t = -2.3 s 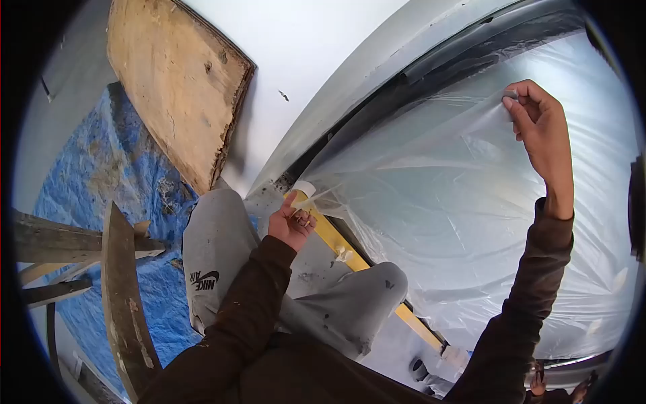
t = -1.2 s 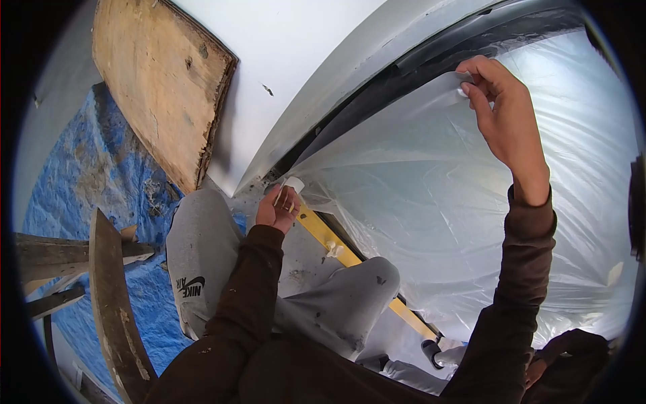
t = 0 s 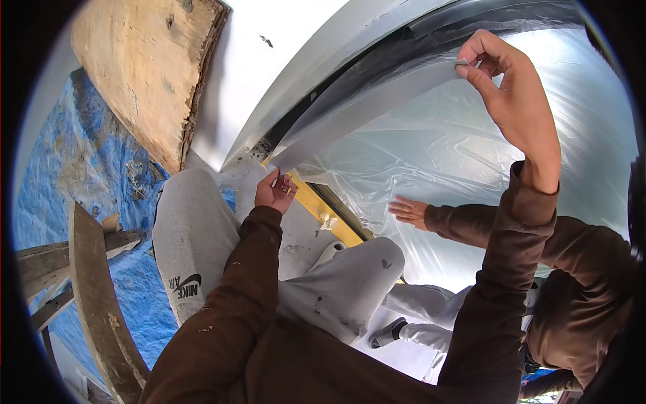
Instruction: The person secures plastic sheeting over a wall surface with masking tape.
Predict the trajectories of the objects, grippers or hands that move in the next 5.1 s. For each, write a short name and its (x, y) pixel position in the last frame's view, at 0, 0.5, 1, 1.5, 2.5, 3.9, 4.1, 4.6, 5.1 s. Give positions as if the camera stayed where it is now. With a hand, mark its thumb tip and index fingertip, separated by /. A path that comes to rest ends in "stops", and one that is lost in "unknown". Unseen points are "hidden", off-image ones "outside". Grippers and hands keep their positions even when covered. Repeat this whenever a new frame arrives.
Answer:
strip of grey tape: (363, 111) (395, 180) (382, 289) (405, 263) (410, 222) (387, 183) (404, 210) (437, 265) (423, 259)
left hand: (276, 170)/(278, 171) (279, 177)/(285, 175) (369, 206)/(367, 203) (358, 203)/(357, 197) (329, 192)/(327, 189) (286, 183)/(293, 185) (305, 184)/(311, 189) (346, 125)/(328, 104) (315, 143)/(291, 130)
right hand: (464, 71)/(472, 69) (488, 186)/(489, 176) (458, 301)/(459, 293) (447, 262)/(448, 250) (491, 240)/(502, 235) (481, 183)/(490, 176) (511, 215)/(521, 218) (542, 279)/(547, 279) (526, 266)/(531, 263)

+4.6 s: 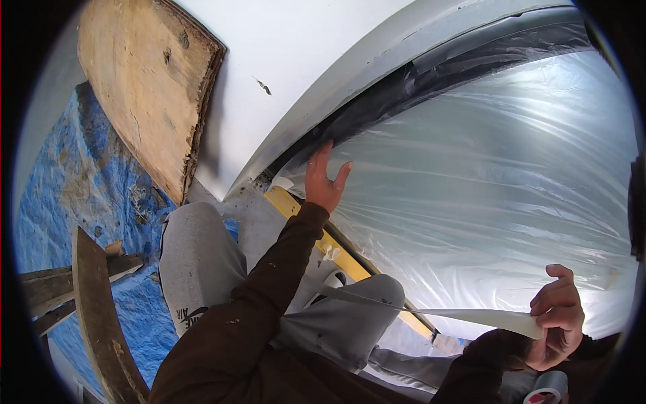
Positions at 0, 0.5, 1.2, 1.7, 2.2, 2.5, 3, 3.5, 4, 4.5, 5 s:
strip of grey tape: (434, 312) (422, 303) (413, 298) (416, 296) (412, 292) (413, 288) (426, 211) (360, 157) (350, 132) (349, 120) (346, 120)
left hand: (348, 163)/(330, 142) (317, 177)/(293, 163) (309, 158)/(294, 149) (311, 165)/(299, 153) (403, 146)/(392, 98) (387, 157)/(374, 113) (353, 255)/(353, 234) (291, 210)/(288, 205) (276, 199)/(271, 196) (276, 183)/(275, 184) (280, 180)/(279, 179)
right hand: (536, 325)/(542, 322) (522, 308)/(528, 306) (510, 310)/(520, 306) (510, 303)/(519, 301) (501, 301)/(510, 299) (499, 296)/(506, 292) (499, 193)/(509, 189) (451, 131)/(456, 125) (456, 88)/(454, 82) (447, 71)/(447, 72) (442, 67)/(440, 66)

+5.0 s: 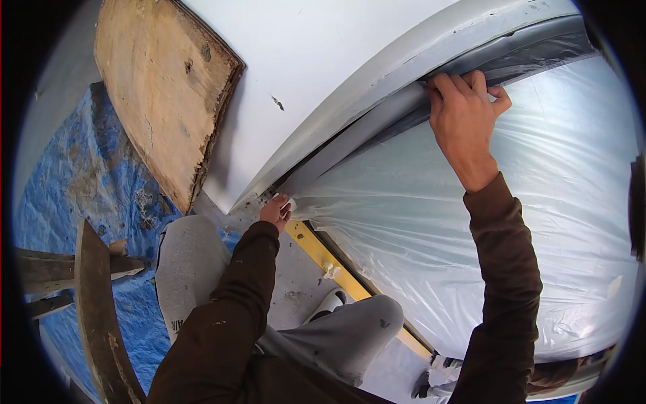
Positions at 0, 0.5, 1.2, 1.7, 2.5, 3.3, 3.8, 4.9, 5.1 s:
strip of grey tape: (351, 139) (351, 136) (354, 137) (356, 135) (367, 124) (373, 113) (375, 108) (367, 115) (365, 119)
left hand: (285, 196)/(284, 195) (290, 189)/(289, 187) (290, 181)/(288, 186) (291, 178)/(289, 178) (361, 171)/(358, 150) (357, 153)/(360, 128) (360, 153)/(370, 130) (369, 175)/(366, 130) (362, 177)/(358, 131)
right hand: (440, 88)/(438, 88) (433, 85)/(431, 83) (431, 84)/(430, 80) (425, 82)/(429, 81) (356, 153)/(372, 132) (383, 118)/(410, 109) (427, 121)/(438, 94) (423, 119)/(432, 90) (421, 123)/(430, 91)

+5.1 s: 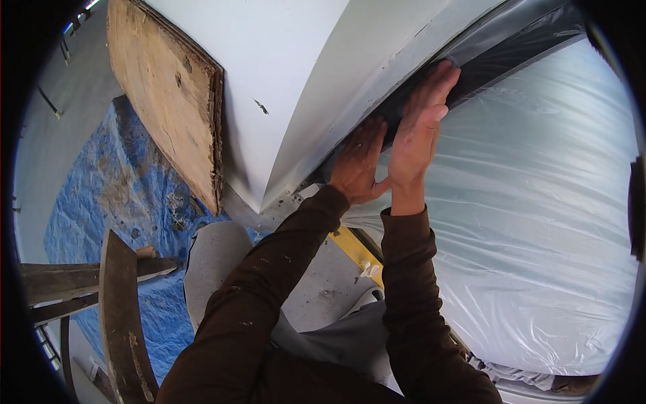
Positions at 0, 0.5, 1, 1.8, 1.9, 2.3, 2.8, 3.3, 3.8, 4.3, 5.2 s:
strip of grey tape: (384, 109) (339, 151) (351, 143) (365, 141) (365, 141) (352, 146) (344, 154) (337, 155) (339, 158) (356, 147) (352, 149)
left hand: (391, 174)/(382, 124) (386, 180)/(360, 137) (369, 189)/(349, 151) (316, 180)/(313, 176) (318, 176)/(318, 170) (327, 185)/(323, 183) (317, 189)/(314, 194) (321, 204)/(318, 208) (316, 183)/(314, 189) (318, 176)/(314, 177) (326, 177)/(325, 173)
right hand: (446, 111)/(455, 69) (403, 129)/(409, 87) (406, 125)/(404, 85) unknown

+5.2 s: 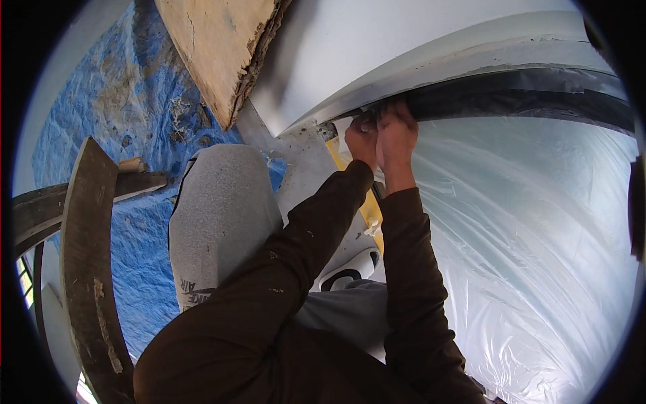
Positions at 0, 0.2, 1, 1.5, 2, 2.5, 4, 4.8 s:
strip of grey tape: (416, 99) (417, 99) (421, 99) (434, 96) (440, 93) (472, 91) (439, 94) (432, 94)
left hand: (371, 119)/(369, 113) (382, 117)/(376, 109) (340, 190)/(334, 186) (302, 208)/(299, 204) (325, 210)/(318, 208) (321, 205)/(317, 200) (412, 129)/(388, 108) (345, 125)/(344, 126)
right hand: (383, 116)/(385, 103) (385, 116)/(387, 98) (358, 119)/(366, 98) (360, 104)/(364, 92) (381, 99)/(403, 80) (401, 109)/(408, 84) (418, 219)/(423, 186) (393, 243)/(402, 206)

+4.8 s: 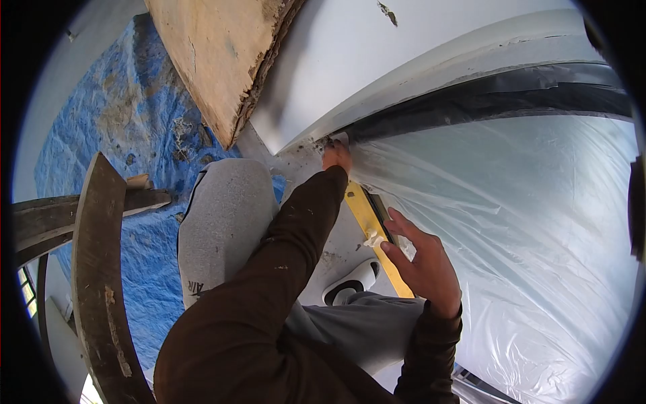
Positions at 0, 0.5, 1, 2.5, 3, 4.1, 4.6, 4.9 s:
left hand: (340, 141)/(339, 141) (357, 136)/(351, 127) (341, 143)/(337, 140) (353, 141)/(344, 129) (402, 151)/(400, 144) (300, 207)/(295, 199) (326, 207)/(322, 203) (334, 212)/(330, 203)
right hand: (388, 245)/(394, 211) (389, 259)/(397, 227) (391, 265)/(400, 230) (386, 270)/(393, 234) (386, 269)/(393, 243) (388, 230)/(390, 222) (391, 227)/(392, 221) (404, 230)/(403, 230)

